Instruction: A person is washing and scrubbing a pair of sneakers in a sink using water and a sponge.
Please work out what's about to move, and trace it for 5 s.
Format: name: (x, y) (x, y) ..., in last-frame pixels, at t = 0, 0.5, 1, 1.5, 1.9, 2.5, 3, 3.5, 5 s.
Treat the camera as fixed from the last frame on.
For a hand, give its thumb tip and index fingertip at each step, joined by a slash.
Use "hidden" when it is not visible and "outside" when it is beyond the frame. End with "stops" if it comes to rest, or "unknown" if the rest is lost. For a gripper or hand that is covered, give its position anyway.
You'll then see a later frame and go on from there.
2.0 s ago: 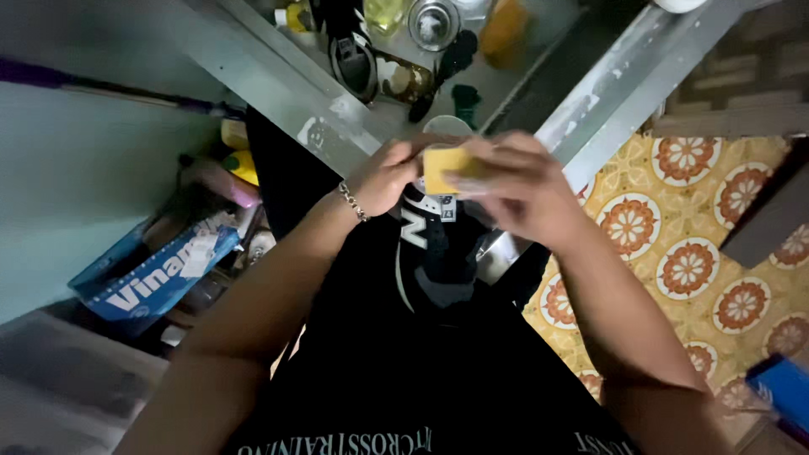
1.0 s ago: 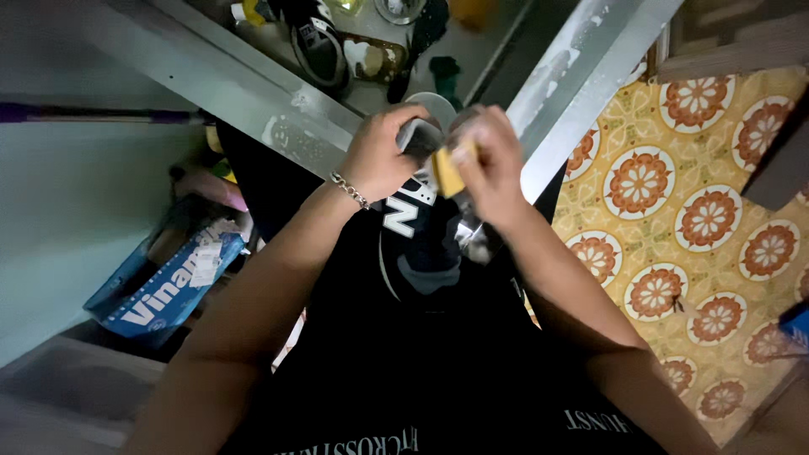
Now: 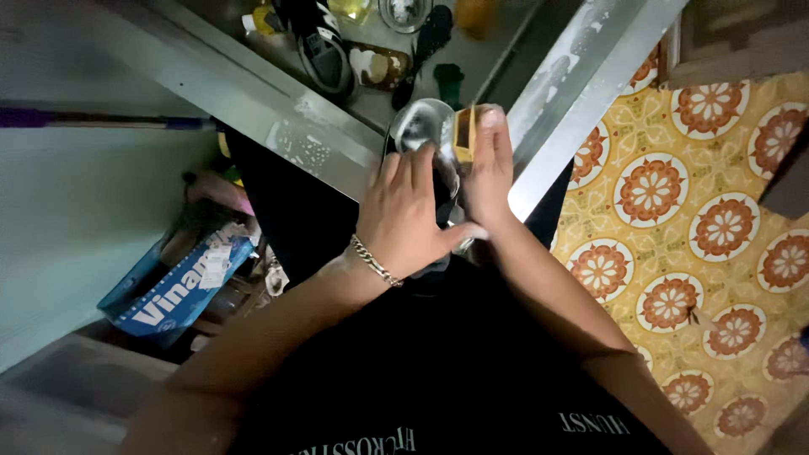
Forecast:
black New Balance sneaker: (427, 183) (419, 220) (427, 214) (428, 210) (430, 222) (430, 211) (431, 226) (431, 225) (392, 144)
yellow sponge brush: (464, 134) (424, 185) (444, 160) (467, 144) (431, 199) (458, 165) (433, 200) (434, 192) (445, 202)
left hand: (470, 229)/(434, 144) (435, 211)/(439, 182) (458, 207)/(441, 173) (456, 206)/(446, 161) (450, 218)/(445, 183) (460, 209)/(450, 167) (456, 218)/(450, 177) (452, 215)/(453, 178) (418, 248)/(420, 238)
right hand: (487, 110)/(474, 103) (417, 154)/(434, 158) (465, 123)/(472, 142) (492, 111)/(497, 135) (439, 158)/(455, 178) (484, 126)/(487, 144) (446, 161)/(450, 174) (444, 147)/(461, 167) (457, 163)/(467, 190)

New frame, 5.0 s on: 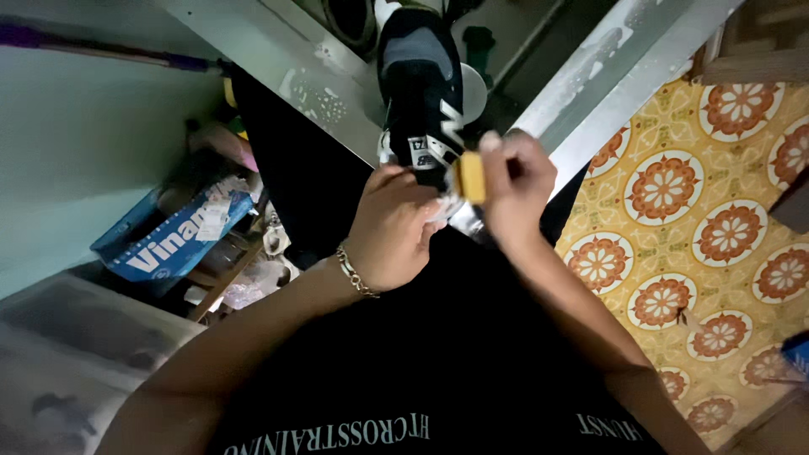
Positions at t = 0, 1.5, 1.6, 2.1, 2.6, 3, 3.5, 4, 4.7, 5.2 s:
black New Balance sneaker: (421, 107) (427, 103) (425, 103) (431, 103) (429, 102) (433, 104) (445, 162) (442, 170) (446, 148) (453, 147)
yellow sponge brush: (470, 177) (489, 181) (498, 166) (504, 153) (520, 78) (497, 136) (486, 116) (453, 142) (434, 197) (453, 177)
left hand: (436, 223)/(438, 213) (470, 203)/(454, 195) (478, 203)/(463, 192) (472, 205)/(464, 196) (450, 212)/(462, 196) (472, 221)/(461, 136) (447, 192)/(463, 137) (446, 192)/(465, 148) (448, 202)/(467, 162) (456, 210)/(478, 178)
right hand: (489, 136)/(496, 167) (520, 136)/(518, 163) (531, 125)/(529, 150) (533, 114)/(533, 144) (557, 42)/(554, 74) (529, 90)/(529, 122) (518, 66)/(515, 103) (478, 76)/(493, 114) (448, 137)/(466, 163) (478, 111)/(488, 150)

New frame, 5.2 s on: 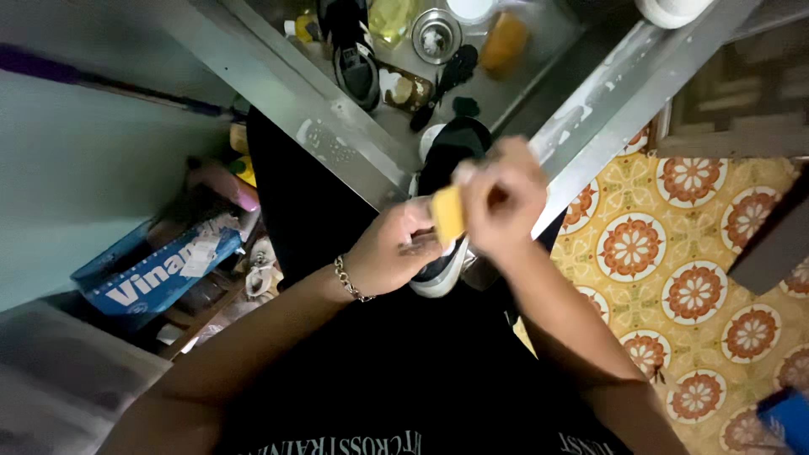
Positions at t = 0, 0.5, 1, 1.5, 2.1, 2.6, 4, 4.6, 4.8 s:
black New Balance sneaker: (447, 190) (453, 170) (469, 60) (503, 6) outside outside (463, 68) (482, 23) (485, 17)
yellow sponge brush: (447, 214) (514, 87) hidden hidden hidden hidden hidden hidden hidden
left hand: (448, 243)/(468, 217) (438, 205)/(448, 157) (420, 35)/(421, 47) outside outside/(483, 12) outside outside outside outside
right hand: (470, 160)/(478, 192) (549, 60)/(543, 83) (464, 22)/(503, 33) outside outside outside (519, 20)/(486, 61) outside outside

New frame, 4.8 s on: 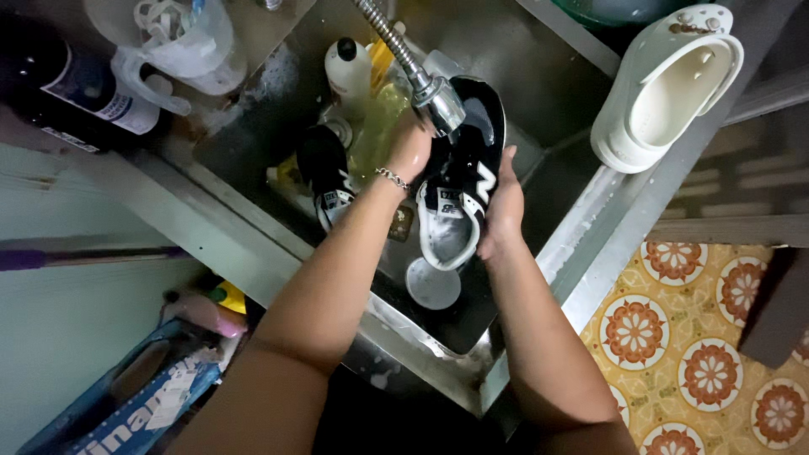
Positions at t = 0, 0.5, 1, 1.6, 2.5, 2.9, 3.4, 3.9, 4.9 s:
black New Balance sneaker: (460, 174) (457, 178) (455, 174) (455, 172) (464, 163) (481, 157) (505, 137) (521, 174) (568, 119)
left hand: (427, 115)/(438, 116) (422, 119)/(430, 120) (422, 105)/(434, 113) (426, 103)/(439, 99) (443, 108)/(439, 104) (458, 162)/(461, 137) (469, 154)/(465, 139) (474, 155)/(481, 137) (457, 163)/(454, 166)
right hand: (507, 133)/(462, 154) (497, 140)/(455, 159) (491, 117)/(446, 143) (444, 154)/(454, 148) (459, 175)/(473, 158) (481, 165)/(498, 159) (498, 144)/(521, 128) (556, 167)/(565, 143) (553, 111)/(608, 137)

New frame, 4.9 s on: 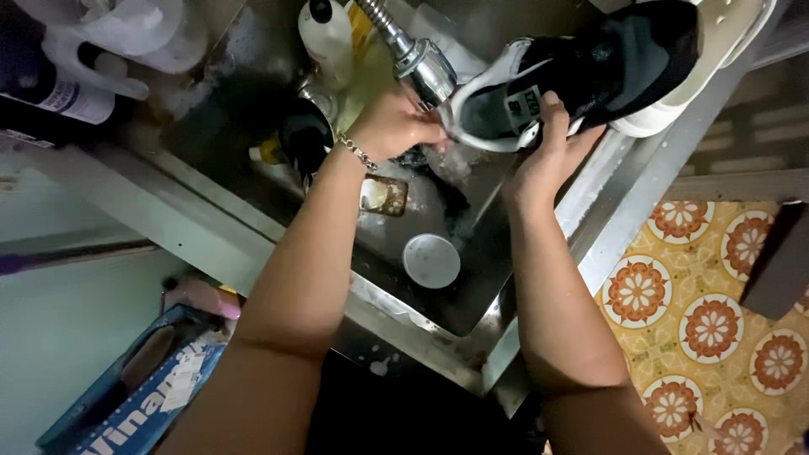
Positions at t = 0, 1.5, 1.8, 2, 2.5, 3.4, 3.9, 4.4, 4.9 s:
black New Balance sneaker: (569, 82) (508, 132) (458, 171) (475, 154) (480, 180) (390, 339) (400, 339) (389, 360) (390, 368)
yellow sponge brush: hidden hidden hidden hidden hidden (461, 190) (437, 184) (423, 181) (431, 385)
left hand: (446, 138)/(444, 141) (434, 112)/(416, 122) (415, 107)/(412, 102) (426, 107)/(421, 113) (452, 101)/(415, 62) (379, 332)/(355, 288) (401, 372)/(403, 359) (417, 388)/(399, 379) (414, 371)/(409, 356)
right hand: (552, 74)/(614, 99) (581, 149)/(522, 128) (560, 180)/(489, 178) (508, 197)/(503, 169) (530, 233)/(485, 205) (443, 352)/(424, 318) (449, 169)/(454, 159) (437, 199)/(444, 174) (457, 303)/(458, 315)

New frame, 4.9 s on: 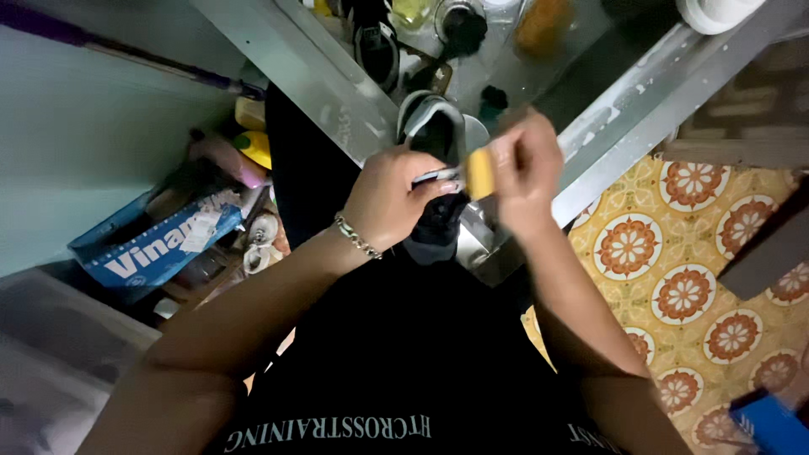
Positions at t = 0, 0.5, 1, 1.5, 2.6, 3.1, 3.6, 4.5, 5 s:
black New Balance sneaker: (432, 179) (434, 182) (437, 183) (440, 184) (490, 95) (497, 48) (512, 38) outside (509, 41)
left hand: (455, 183)/(450, 174) (463, 187)/(465, 182) (457, 191)/(463, 177) (455, 189)/(464, 176) (522, 30)/(510, 15) outside outside outside/(558, 16) outside
right hand: (507, 128)/(501, 149) (502, 129)/(507, 147) (506, 127)/(507, 150) (503, 130)/(506, 156) (494, 110)/(510, 75) (498, 53)/(520, 22) (511, 53)/(534, 25) (534, 50)/outside (536, 24)/(504, 39)

